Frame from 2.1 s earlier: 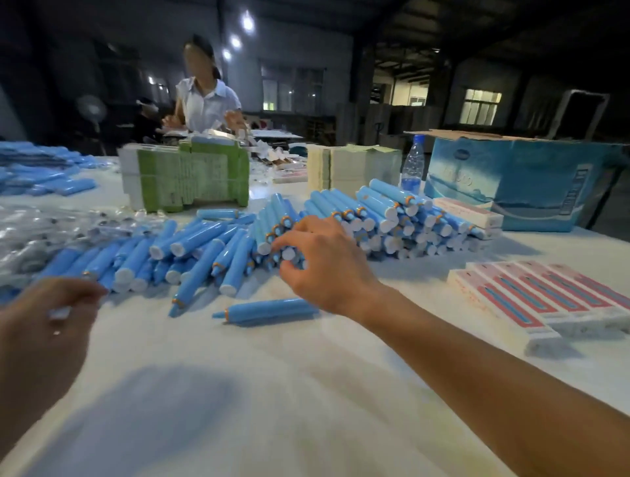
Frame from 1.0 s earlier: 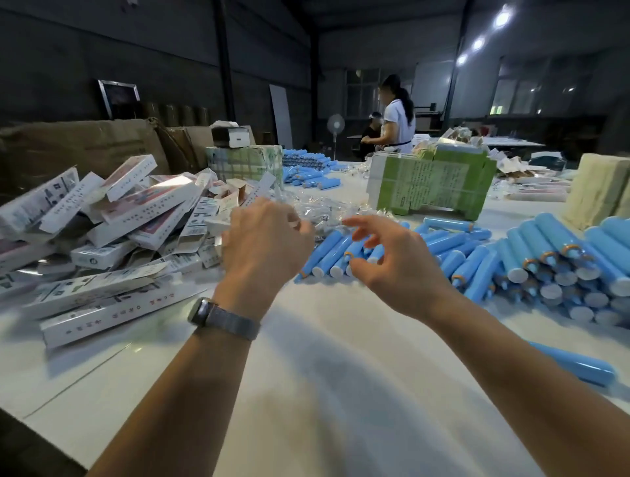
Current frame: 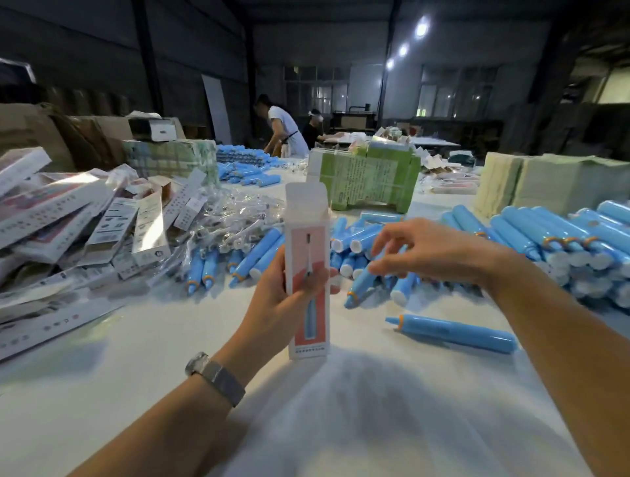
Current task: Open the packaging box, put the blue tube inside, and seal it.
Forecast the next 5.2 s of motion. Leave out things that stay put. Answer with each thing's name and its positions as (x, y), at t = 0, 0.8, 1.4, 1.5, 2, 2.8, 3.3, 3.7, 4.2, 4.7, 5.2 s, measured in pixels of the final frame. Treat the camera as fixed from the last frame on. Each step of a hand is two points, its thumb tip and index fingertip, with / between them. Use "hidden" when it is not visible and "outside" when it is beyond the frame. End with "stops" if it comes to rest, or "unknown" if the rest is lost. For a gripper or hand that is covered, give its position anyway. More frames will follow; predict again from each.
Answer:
white and pink toothbrush box: (308, 280) (317, 270) (309, 266) (305, 263) (218, 242) (269, 245) (298, 259) (304, 272) (307, 285) stops
blue tube with orange ring: (453, 333) (414, 210) (345, 226) (330, 231) hidden hidden hidden hidden hidden hidden hidden
left hand: (326, 270)/(322, 248) (335, 285)/(319, 277) (330, 279)/(310, 271) (326, 274)/(304, 268) (237, 241)/(214, 236) (288, 250)/(268, 250) (313, 265)/(301, 259) (312, 264)/(307, 243) (287, 243)/(295, 216) (292, 244)/(300, 222) (293, 243)/(280, 217)
right hand: (362, 272)/(372, 260) (423, 178)/(451, 118) (356, 226)/(382, 189) (346, 232)/(351, 207) (260, 249)/(250, 225) (345, 148)/(370, 141) (308, 229)/(320, 226) (316, 246)/(326, 204) (315, 249)/(328, 209) (317, 249)/(316, 225) (316, 250)/(330, 214)

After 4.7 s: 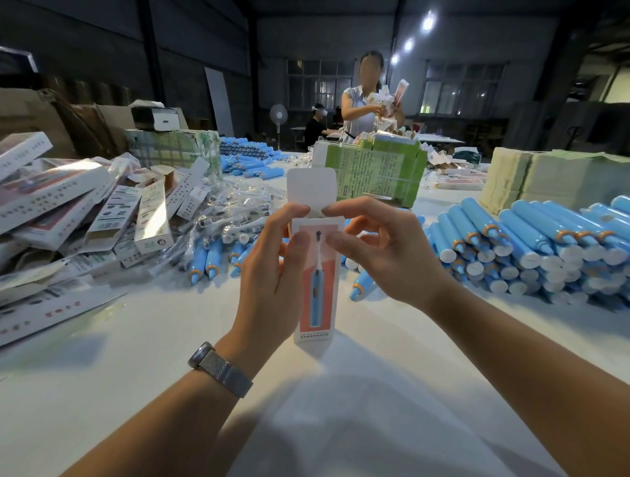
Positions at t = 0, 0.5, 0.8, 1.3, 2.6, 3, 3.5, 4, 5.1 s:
left hand: (301, 229)/(309, 208) (303, 228)/(290, 201) (306, 227)/(300, 197) (300, 227)/(307, 207) (297, 222)/(308, 209) (295, 218)/(310, 215) (308, 223)/(315, 201) (303, 224)/(311, 205) (297, 223)/(306, 214)
right hand: (326, 235)/(326, 211) (325, 237)/(340, 199) (327, 234)/(330, 198) (327, 232)/(323, 218) (330, 226)/(323, 208) (332, 225)/(326, 219) (327, 212)/(328, 214) (330, 208)/(337, 216) (330, 229)/(331, 220)

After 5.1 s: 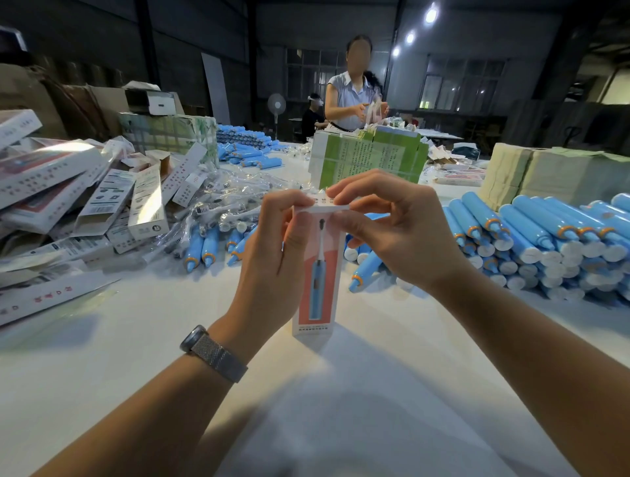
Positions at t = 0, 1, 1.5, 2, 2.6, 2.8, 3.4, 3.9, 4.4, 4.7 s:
white and pink toothbrush box: (318, 270) (486, 312) outside outside hidden hidden hidden hidden hidden hidden
white and pink toothbrush box: (147, 203) hidden hidden hidden (145, 193) (145, 187) (294, 159) (307, 239) (299, 235) (295, 229)
blue tube with orange ring: (368, 268) (368, 268) (368, 268) (368, 268) (368, 268) (368, 268) (368, 268) (369, 268) (369, 268) (375, 208)
left hand: (300, 209)/(310, 201) (288, 231)/(300, 211) unknown
right hand: (334, 217)/(335, 207) (425, 267)/(424, 237) unknown

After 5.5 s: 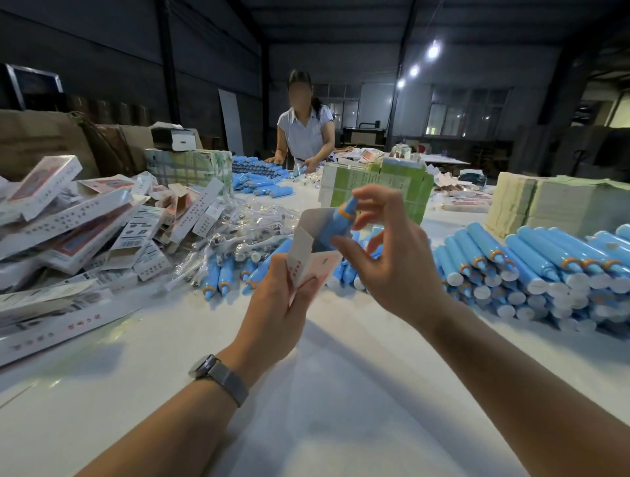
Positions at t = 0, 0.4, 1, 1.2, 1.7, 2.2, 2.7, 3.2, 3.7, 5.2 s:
white and pink toothbrush box: (309, 261) (300, 256) (228, 234) (236, 234) (280, 245) (300, 253) (316, 263) (313, 262) (323, 266) (328, 307)
blue tube with orange ring: (336, 226) (323, 242) (235, 219) (243, 222) hidden hidden hidden hidden hidden hidden
plastic-wrapped brush head: hidden hidden hidden hidden (378, 231) (379, 206) (345, 239) (331, 247) hidden hidden
left hand: (313, 280)/(300, 281) (307, 275)/(294, 275) (241, 249)/(222, 249) (247, 252)/(229, 252) (289, 259)/(271, 259) (303, 273)/(286, 270) (322, 281)/(304, 279) (322, 283)/(308, 278) (328, 291)/(316, 278) (304, 262)/(315, 235)
right hand: (332, 237)/(358, 195) (326, 246)/(320, 234) (242, 258)/(247, 250) (264, 250)/(264, 252) (345, 244)/(357, 226) (356, 218)/(399, 178) (330, 246)/(346, 220) (332, 245)/(335, 239) (328, 270)/(313, 255) (336, 265)/(340, 242)

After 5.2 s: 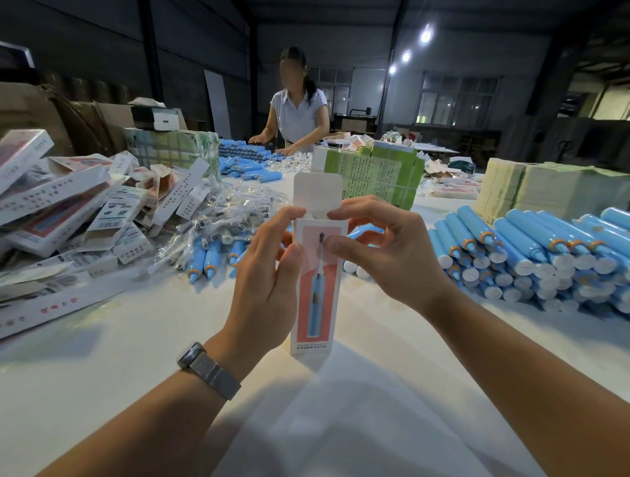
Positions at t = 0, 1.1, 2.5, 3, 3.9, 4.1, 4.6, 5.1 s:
white and pink toothbrush box: (317, 285) (320, 285) (335, 283) (335, 283) (332, 284) (330, 285) stops
left hand: (292, 239)/(304, 211) (297, 239)/(316, 210) (329, 217)/(334, 219) (333, 220)/(332, 195) (336, 222)/(339, 207) (333, 221)/(341, 210) (327, 219)/(328, 218) (318, 217)/(327, 212)
right hand: (326, 242)/(330, 218) (327, 239)/(335, 221) (342, 221)/(340, 214) (345, 210)/(337, 202) (352, 213)/(344, 211) (353, 214)/(347, 213) (353, 219)/(349, 209) (345, 224)/(342, 207)

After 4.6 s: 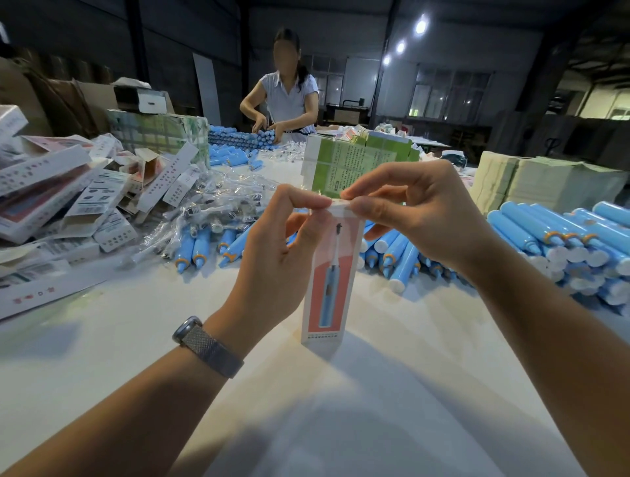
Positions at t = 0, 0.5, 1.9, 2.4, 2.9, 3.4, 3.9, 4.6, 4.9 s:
white and pink toothbrush box: (330, 273) (328, 272) (545, 342) outside outside hidden hidden hidden hidden
white and pink toothbrush box: (22, 262) (22, 262) (22, 262) (22, 262) (22, 262) (22, 262) outside outside (222, 172)
left hand: (326, 206)/(327, 204) (316, 204)/(327, 198) (297, 223)/(305, 199) unknown
right hand: (353, 206)/(349, 196) (344, 212)/(341, 193) (470, 293)/(466, 245) outside (603, 330)/(619, 312) (287, 239)/(290, 234) (272, 237)/(272, 227) (263, 245)/(258, 233) (273, 215)/(282, 175)

